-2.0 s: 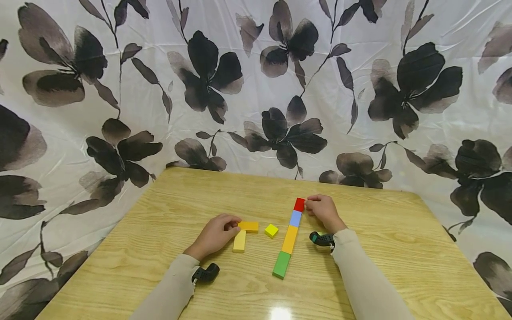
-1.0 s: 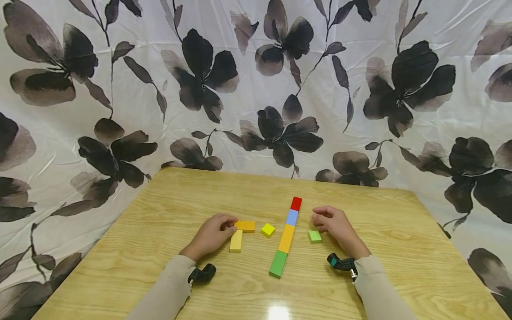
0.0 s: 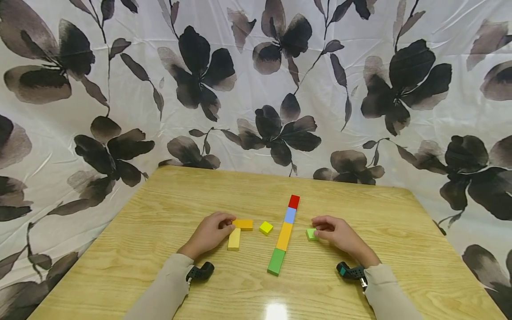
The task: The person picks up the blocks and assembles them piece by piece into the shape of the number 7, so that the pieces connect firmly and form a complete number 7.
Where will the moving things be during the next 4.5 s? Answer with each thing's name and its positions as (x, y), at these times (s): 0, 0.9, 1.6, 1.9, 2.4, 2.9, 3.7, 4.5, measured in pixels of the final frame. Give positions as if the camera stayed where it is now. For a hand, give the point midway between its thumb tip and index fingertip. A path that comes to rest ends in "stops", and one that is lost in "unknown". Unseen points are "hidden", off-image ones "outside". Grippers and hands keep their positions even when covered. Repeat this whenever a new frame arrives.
small light green block: (312, 234) (312, 234) (313, 233) (313, 233) (315, 227) (319, 223) (321, 211) (311, 201)
right hand: (305, 225) (304, 231) (304, 231) (304, 231) (306, 224) (309, 219) (312, 209) (303, 199)

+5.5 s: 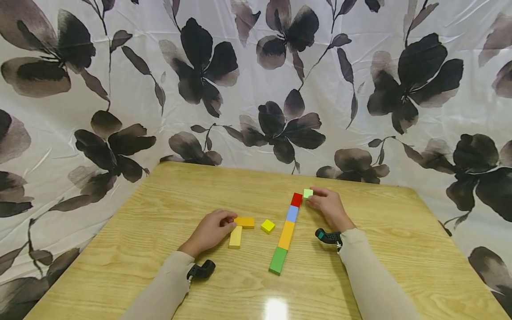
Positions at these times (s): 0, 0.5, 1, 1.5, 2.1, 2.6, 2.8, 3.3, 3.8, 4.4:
small light green block: (308, 194) (306, 190) (303, 186) (299, 187) (293, 188) stops
right hand: (301, 192) (300, 188) (297, 184) (294, 184) (288, 185) stops

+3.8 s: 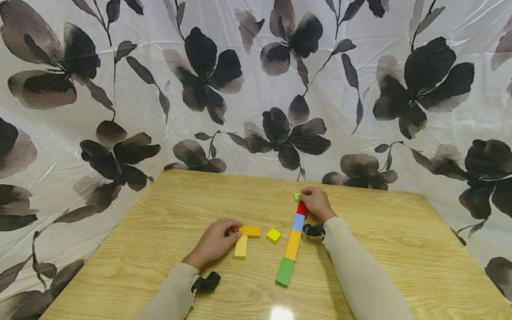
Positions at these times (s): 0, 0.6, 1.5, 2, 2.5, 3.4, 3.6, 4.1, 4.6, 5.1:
left hand: (236, 228) (235, 228) (235, 227) (236, 227) (236, 229) (237, 238) (237, 238) (237, 241) stops
right hand: (293, 193) (294, 192) (302, 196) (299, 207) (298, 221) (291, 230) (289, 233) (289, 234) stops

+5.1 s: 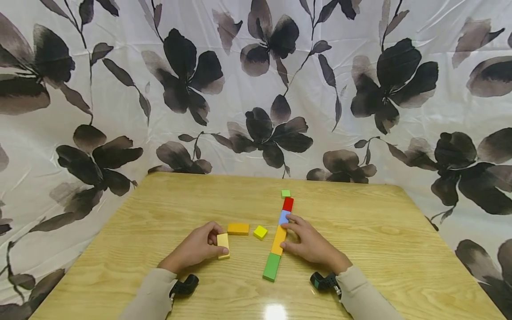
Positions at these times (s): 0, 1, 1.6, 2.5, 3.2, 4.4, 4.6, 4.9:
long pale yellow block: (223, 246) (220, 240) (234, 222) (251, 211) (259, 205) (266, 201) stops
left hand: (220, 240) (219, 232) (232, 215) (250, 210) (257, 204) (263, 200) stops

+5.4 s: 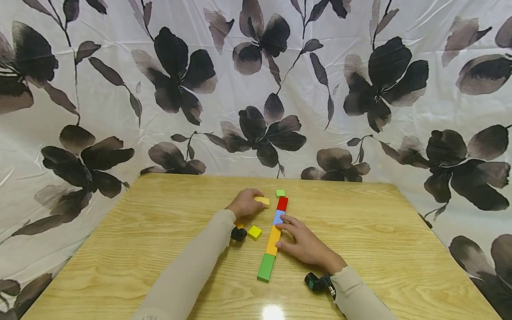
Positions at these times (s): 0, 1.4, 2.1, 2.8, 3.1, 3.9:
long pale yellow block: (261, 201) (264, 196) (267, 193) stops
left hand: (257, 201) (259, 194) (261, 193) (263, 191) (264, 192) (258, 192)

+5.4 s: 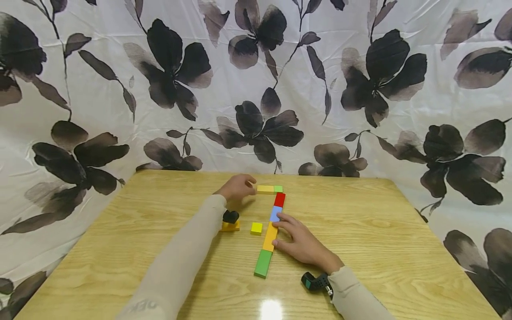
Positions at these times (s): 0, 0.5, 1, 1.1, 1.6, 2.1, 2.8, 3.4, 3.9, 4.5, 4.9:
left hand: (249, 187) (249, 194) (251, 205) (252, 207) (251, 217) (250, 222) (252, 227) (251, 224) (251, 221) stops

